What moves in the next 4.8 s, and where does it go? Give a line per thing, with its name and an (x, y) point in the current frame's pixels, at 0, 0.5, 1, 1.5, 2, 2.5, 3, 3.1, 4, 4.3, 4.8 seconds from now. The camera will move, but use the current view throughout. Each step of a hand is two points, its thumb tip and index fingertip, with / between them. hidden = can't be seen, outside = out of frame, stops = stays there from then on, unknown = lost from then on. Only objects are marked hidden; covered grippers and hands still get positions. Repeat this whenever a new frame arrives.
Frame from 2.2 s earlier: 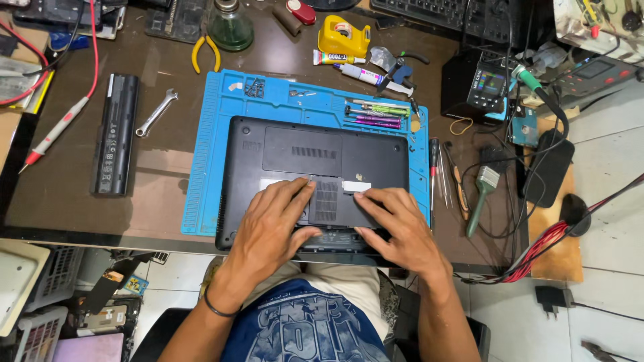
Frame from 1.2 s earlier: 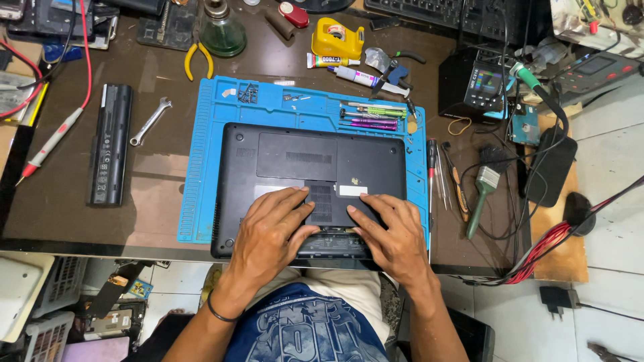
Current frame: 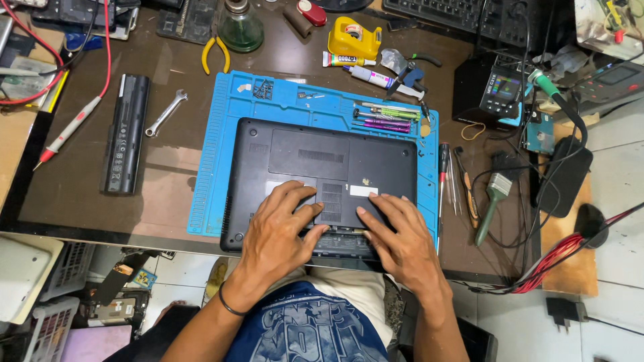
long screwdriver with black and red handle: (441, 181) (441, 181) (441, 181) (441, 181) (441, 181) (441, 181) (441, 181) (441, 181) (441, 181) (441, 181) (454, 184)
left hand: (325, 231)/(323, 213) (327, 230)/(322, 210) (325, 230)/(339, 215) (328, 230)/(339, 217) (319, 234)/(325, 213) (318, 234)/(323, 218) (316, 230)/(331, 215) (321, 233)/(333, 216) (322, 238)/(339, 228) (325, 240)/(338, 224) (321, 248)/(332, 226)
right hand: (367, 234)/(359, 218) (388, 235)/(390, 225) (400, 235)/(381, 223) (400, 239)/(382, 225) (386, 238)/(377, 223) (346, 230)/(340, 218) (349, 248)/(338, 218) (349, 248)/(340, 218) (369, 247)/(358, 237) (442, 205)/(448, 209) (454, 203)/(462, 211)

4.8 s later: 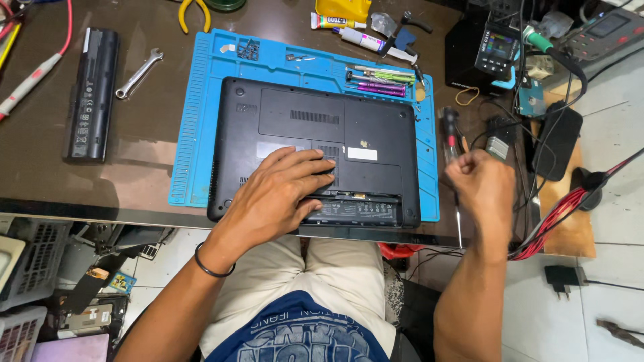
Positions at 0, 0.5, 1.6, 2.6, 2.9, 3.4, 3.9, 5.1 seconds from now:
long screwdriver with black and red handle: (452, 149) (466, 127) (437, 149) (425, 144) (421, 146) (392, 143) (394, 159) (445, 130)
left hand: (320, 213)/(331, 188) (321, 210)/(335, 188) (338, 209)/(339, 194) (364, 172)/(372, 168) (363, 178)/(377, 172) (368, 182)/(369, 178) (379, 188)/(378, 179) (373, 185)/(384, 168)
right hand: (453, 168)/(461, 176) (438, 155)/(446, 140) (408, 168)/(419, 151) (401, 169)/(408, 154) (394, 171)/(403, 157) (377, 174)/(382, 134) (372, 168)/(382, 174) (441, 136)/(438, 135)

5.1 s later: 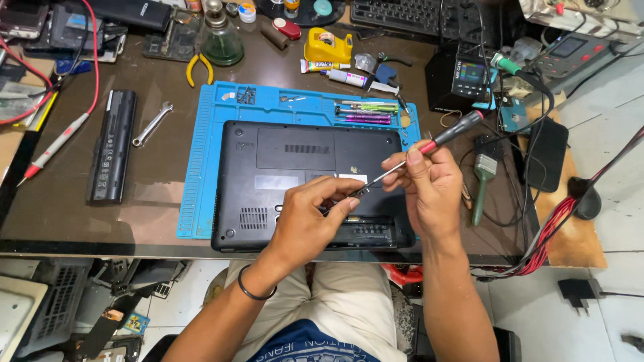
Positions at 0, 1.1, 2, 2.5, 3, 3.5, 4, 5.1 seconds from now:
long screwdriver with black and red handle: (421, 152) (425, 188) (493, 219) (478, 227) (480, 139) (411, 86) (393, 75) (386, 64)
left hand: (357, 206)/(366, 190) (355, 205)/(359, 201) (329, 188)/(335, 186) (322, 190)/(328, 193) (324, 200)/(321, 179) (316, 211)/(313, 198) (315, 211)/(315, 199) (377, 108)/(378, 103)
right hand: (416, 157)/(415, 157) (416, 192)/(420, 190) (493, 225)/(495, 220) (458, 228)/(473, 226) (445, 140)/(447, 139) (392, 98)/(395, 98) (375, 93)/(377, 93) (375, 84)/(376, 68)

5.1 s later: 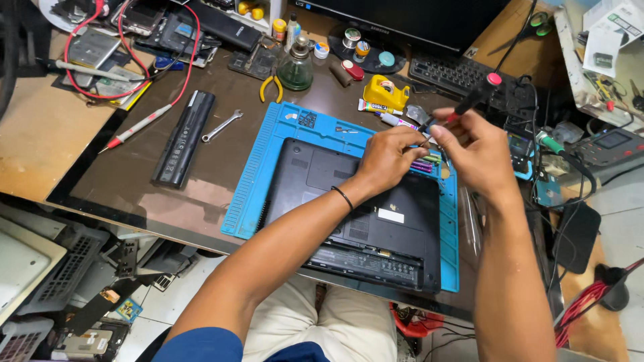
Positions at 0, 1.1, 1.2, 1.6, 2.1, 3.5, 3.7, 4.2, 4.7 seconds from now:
long screwdriver with black and red handle: (448, 120) (445, 124) (445, 124) (449, 128) (448, 128) (449, 128) (445, 127) (442, 120) (423, 125)
left hand: (428, 156)/(431, 151) (430, 158)/(424, 150) (430, 158)/(423, 152) (425, 155)/(431, 159) (427, 156)/(427, 158) (424, 155)/(433, 158) (421, 153)/(431, 157) (428, 158)/(432, 150) (418, 160)/(414, 160)
right hand: (435, 135)/(439, 121) (429, 122)/(445, 121) (428, 126)/(445, 125) (466, 121)/(511, 66) (477, 116)/(502, 61) (471, 94)/(522, 116) (485, 114)/(482, 93) (342, 207)/(288, 207) (423, 114)/(413, 75)

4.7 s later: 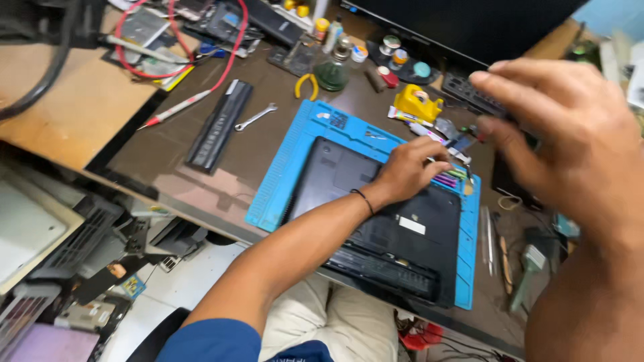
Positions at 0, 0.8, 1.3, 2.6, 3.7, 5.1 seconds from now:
long screwdriver with black and red handle: (461, 136) (483, 141) (489, 142) (530, 215) (533, 254) (563, 350)
left hand: (451, 170)/(447, 169) (458, 176)/(451, 168) (452, 176)/(459, 166) (471, 202)/(478, 200) (474, 229)/(476, 224) (436, 247)/(437, 242)
right hand: (481, 124)/(478, 84) (517, 116)/(561, 120) (510, 122)/(528, 121) (508, 212)/(509, 209) (494, 241)/(497, 238) (525, 326)/(529, 324)

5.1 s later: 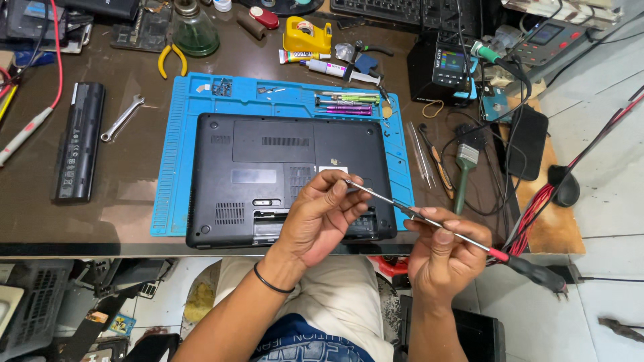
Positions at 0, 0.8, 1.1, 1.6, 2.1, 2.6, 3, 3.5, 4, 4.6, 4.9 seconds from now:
long screwdriver with black and red handle: (481, 246) (486, 256) (512, 230) (448, 198) (417, 182) (400, 171) (395, 180) (393, 177) (389, 186) (391, 182) (390, 179)
left hand: (345, 192)/(347, 186) (344, 203)/(346, 198) (340, 216)/(337, 186) (280, 198)/(277, 192) (309, 199)/(315, 192) (363, 215)/(362, 195) (373, 204)/(373, 210) (376, 201)/(375, 202) (370, 204)/(382, 208) (374, 201)/(379, 204) (373, 199)/(380, 202)
right hand: (447, 236)/(452, 231) (436, 241)/(448, 237) (460, 226)/(464, 222) (400, 207)/(401, 206) (383, 196)/(380, 196) (366, 193)/(383, 198) (378, 190)/(373, 188) (397, 187)/(399, 146) (407, 199)/(441, 160) (423, 178)/(413, 154) (432, 173)/(412, 147)

